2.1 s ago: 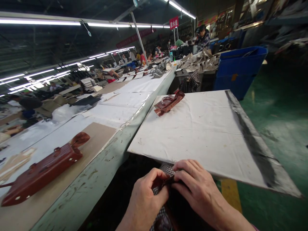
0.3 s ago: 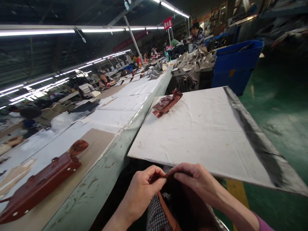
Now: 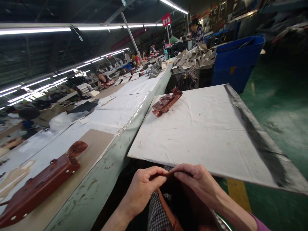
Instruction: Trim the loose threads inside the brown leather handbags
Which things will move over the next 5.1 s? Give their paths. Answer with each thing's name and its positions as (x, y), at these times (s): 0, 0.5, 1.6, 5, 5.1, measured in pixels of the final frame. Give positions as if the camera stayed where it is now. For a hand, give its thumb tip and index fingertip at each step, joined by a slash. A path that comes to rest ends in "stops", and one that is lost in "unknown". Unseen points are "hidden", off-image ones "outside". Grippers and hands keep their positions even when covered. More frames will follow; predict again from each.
brown leather handbag: (183, 205) (187, 213) (209, 206) hidden hidden
left hand: (165, 177)/(171, 176) (167, 181)/(172, 185) (146, 172)/(150, 172) (210, 198)/(205, 192) (214, 200)/(208, 193)
right hand: (176, 174)/(169, 174) (179, 187)/(172, 178) (230, 163)/(213, 165) unknown

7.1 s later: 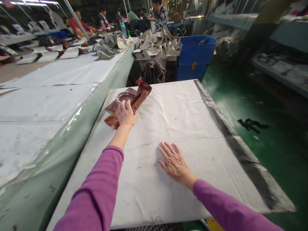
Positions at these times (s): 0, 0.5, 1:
brown leather handbag: (129, 105) (128, 106) (136, 157)
left hand: (137, 114)/(129, 100) (135, 110)/(132, 107) (128, 166)/(130, 167)

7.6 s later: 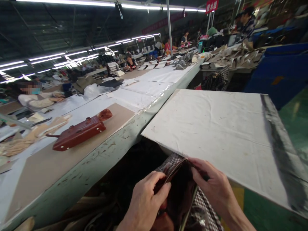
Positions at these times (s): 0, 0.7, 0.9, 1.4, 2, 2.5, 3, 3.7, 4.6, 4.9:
brown leather handbag: (177, 199) (178, 189) (179, 189) (174, 185) (173, 183) (171, 184) (169, 185) (171, 186) (176, 176) (174, 178)
left hand: (168, 183)/(170, 186) (172, 179)/(173, 175) (174, 175)/(177, 171) (171, 166)/(172, 171) (172, 163)/(173, 169) (172, 165)/(177, 169) (169, 166)/(170, 170) (171, 164)/(173, 167) (175, 154)/(179, 157) (173, 155)/(177, 156)
right hand: (193, 169)/(188, 161) (192, 168)/(185, 161) (192, 168)/(185, 161) (187, 166)/(180, 160) (185, 168)/(178, 162) (184, 169)/(177, 165) (180, 174)/(176, 166) (178, 173)/(175, 164) (185, 162)/(181, 157) (185, 162)/(180, 158)

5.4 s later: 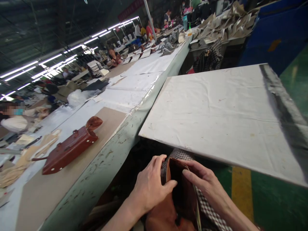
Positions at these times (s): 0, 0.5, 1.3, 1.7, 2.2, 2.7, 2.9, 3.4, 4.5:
brown leather handbag: (173, 200) (175, 199) (184, 197) (180, 178) (180, 181) (181, 183) (188, 205) (186, 207) (180, 214)
left hand: (172, 182)/(168, 159) (164, 180)/(165, 181) (171, 165)/(177, 162) (172, 165)/(179, 166) unknown
right hand: (184, 171)/(178, 161) (184, 181)/(176, 168) (188, 174)/(178, 162) (187, 174)/(177, 163) (167, 139)/(165, 138) (183, 176)/(174, 168) (187, 174)/(177, 168) (183, 169)/(176, 168) (197, 183)/(189, 167)

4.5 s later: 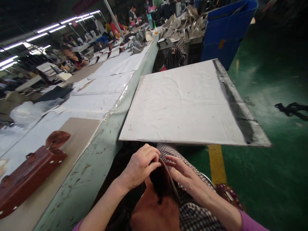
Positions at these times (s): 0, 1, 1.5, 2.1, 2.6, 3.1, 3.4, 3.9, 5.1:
brown leather handbag: (158, 200) (165, 195) (164, 191) (162, 192) (158, 191) (157, 191) (157, 191) (163, 187) (163, 184)
left hand: (161, 163)/(157, 166) (159, 160)/(158, 167) (160, 163)/(158, 170) (160, 163)/(155, 166) (152, 169)/(152, 164) (152, 173)/(153, 165) (147, 173)/(148, 167) (143, 174)/(150, 166) (145, 179)/(149, 172)
right hand: (169, 168)/(164, 157) (173, 178)/(165, 171) (167, 171)/(160, 162) (168, 172)/(161, 164) (159, 169)/(152, 165) (162, 166)/(154, 162) (163, 165)/(155, 161) (162, 157)/(152, 157) (154, 169)/(153, 169)

